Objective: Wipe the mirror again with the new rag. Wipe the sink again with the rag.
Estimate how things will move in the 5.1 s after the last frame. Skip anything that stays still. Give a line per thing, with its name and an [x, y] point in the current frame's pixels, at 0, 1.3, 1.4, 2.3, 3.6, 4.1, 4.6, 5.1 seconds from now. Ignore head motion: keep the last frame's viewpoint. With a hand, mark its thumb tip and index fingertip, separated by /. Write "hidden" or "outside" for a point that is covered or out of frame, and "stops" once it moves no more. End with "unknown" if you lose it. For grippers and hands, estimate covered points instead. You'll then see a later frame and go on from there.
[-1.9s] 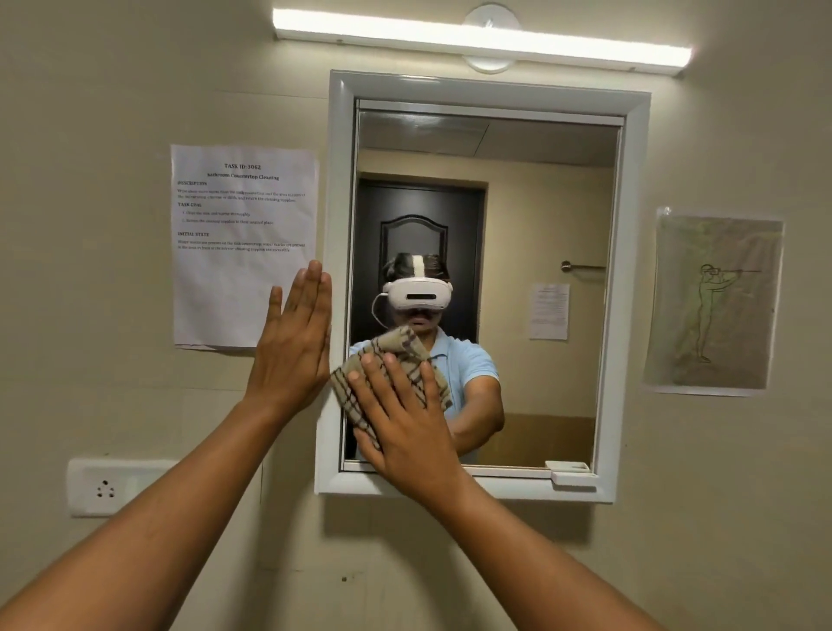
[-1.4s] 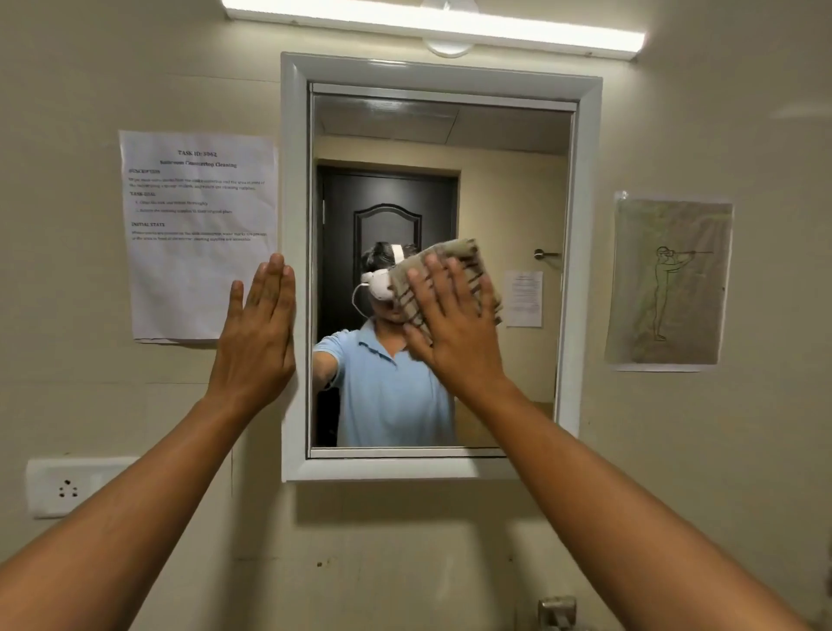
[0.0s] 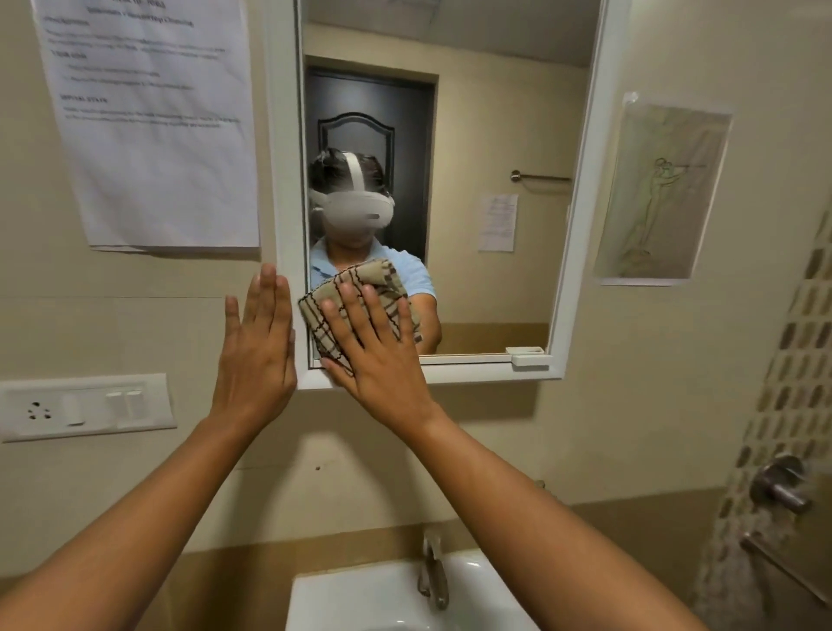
beige plaid rag: [358, 312] [514, 301] [496, 305] [445, 376] [530, 618] [528, 579] [471, 580] [527, 569]
left hand: [287, 331]/[277, 276] [284, 338]/[274, 280] [282, 338]/[274, 281] [308, 386]/[289, 334] outside/[380, 624] [375, 625]/[346, 586] [363, 625]/[341, 589] [362, 625]/[341, 587]
right hand: [330, 355]/[337, 301] [472, 294]/[528, 279] [441, 311]/[497, 283] [457, 400]/[422, 377] outside/[528, 594] [496, 591]/[513, 556] [441, 608]/[444, 572] [505, 579]/[520, 548]

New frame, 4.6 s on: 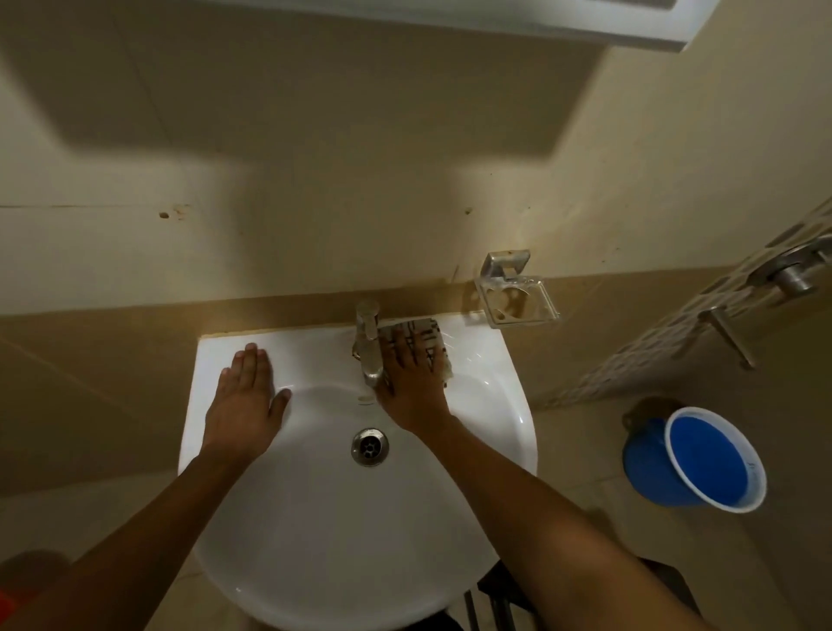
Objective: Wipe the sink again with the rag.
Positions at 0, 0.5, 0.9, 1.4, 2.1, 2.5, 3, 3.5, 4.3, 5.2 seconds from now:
beige plaid rag: [415, 351] [481, 342] [449, 348] [414, 356] [292, 366] [318, 362] [245, 392] [221, 366] [235, 559] [369, 606]
left hand: [284, 389]/[258, 353] [284, 388]/[258, 351] [284, 386]/[257, 348] [274, 384]/[252, 345] [239, 401]/[210, 357] [231, 400]/[205, 356] [192, 415]/[193, 380] [182, 422]/[202, 416] [179, 515]/[201, 495] [215, 555]/[208, 506]
right hand: [376, 377]/[385, 341] [454, 351]/[478, 320] [425, 377]/[434, 337] [388, 383]/[386, 340] [278, 388]/[274, 346] [289, 379]/[310, 348] [243, 422]/[230, 378] [181, 383]/[192, 342] [225, 611]/[221, 529] outside/[364, 575]

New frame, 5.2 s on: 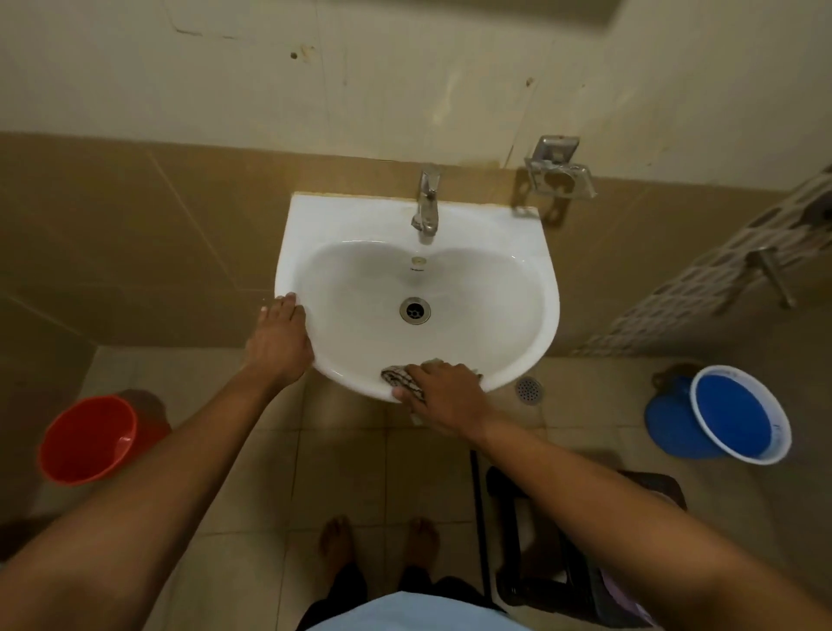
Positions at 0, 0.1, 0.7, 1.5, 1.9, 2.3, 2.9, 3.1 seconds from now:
beige plaid rag: [410, 380] [372, 376] [431, 385] [525, 269] [461, 235] [494, 241] [500, 316] [463, 343]
left hand: [300, 335]/[296, 305] [299, 332]/[296, 303] [295, 314]/[295, 279] [296, 299]/[294, 255] stops
right hand: [393, 385]/[406, 369] [353, 379]/[372, 363] [426, 371]/[441, 381] [523, 296]/[514, 256] [455, 270]/[444, 229] [496, 279]/[487, 235] [473, 327]/[483, 308] [440, 350]/[447, 333]

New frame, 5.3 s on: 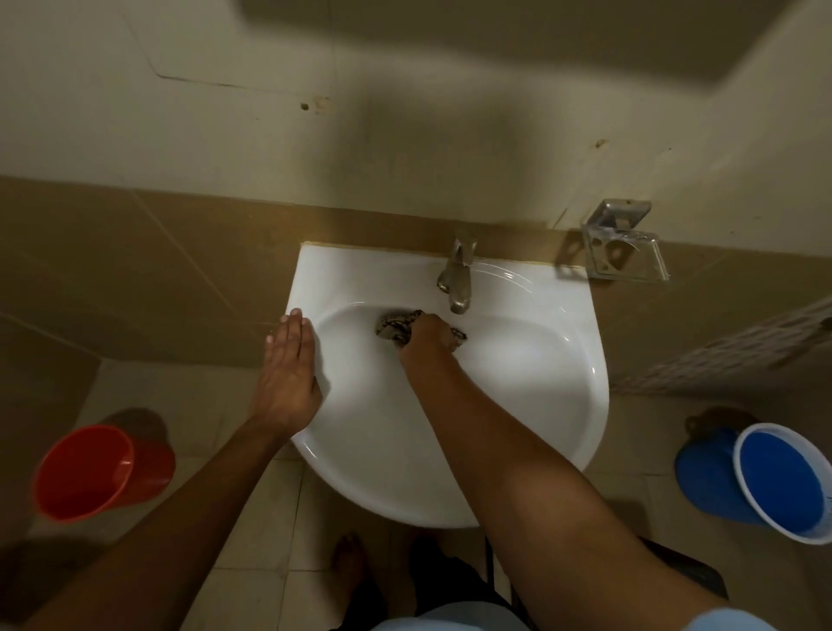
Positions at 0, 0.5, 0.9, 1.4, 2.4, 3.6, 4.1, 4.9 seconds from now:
beige plaid rag: [411, 329] [335, 374] [437, 378] [487, 414] [510, 489] [443, 487] [466, 524] [413, 431]
left hand: [300, 376]/[299, 320] [285, 363]/[299, 318] [286, 367]/[300, 317] [288, 369]/[298, 318] [292, 370]/[298, 323] [389, 464]/[430, 440] [475, 522]/[467, 477] [384, 443]/[409, 402]
right hand: [402, 346]/[422, 342] [325, 390]/[336, 356] [439, 407]/[428, 384] [469, 436]/[481, 409] [512, 530]/[495, 466] [520, 462]/[427, 435] [493, 528]/[470, 483] [457, 450]/[459, 410]

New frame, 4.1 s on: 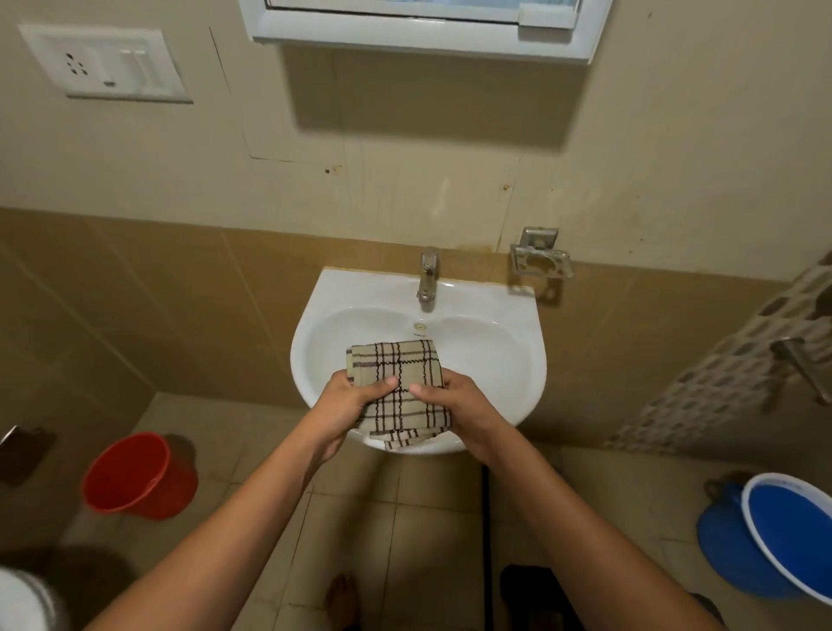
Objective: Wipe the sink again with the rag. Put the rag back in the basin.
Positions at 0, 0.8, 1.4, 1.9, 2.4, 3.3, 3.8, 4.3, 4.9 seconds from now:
beige plaid rag: [397, 390] [366, 330] [453, 390] [664, 488] outside outside outside stops
left hand: [399, 380]/[401, 365] [348, 337]/[365, 313] [440, 398]/[457, 393] [654, 508]/[663, 495] outside [667, 618]/[671, 604] [640, 600]/[648, 599] [644, 604]/[647, 611] [643, 602]/[644, 608]
right hand: [410, 385]/[403, 372] [392, 341]/[395, 317] [504, 400]/[475, 369] [675, 503]/[690, 492] outside outside outside outside outside

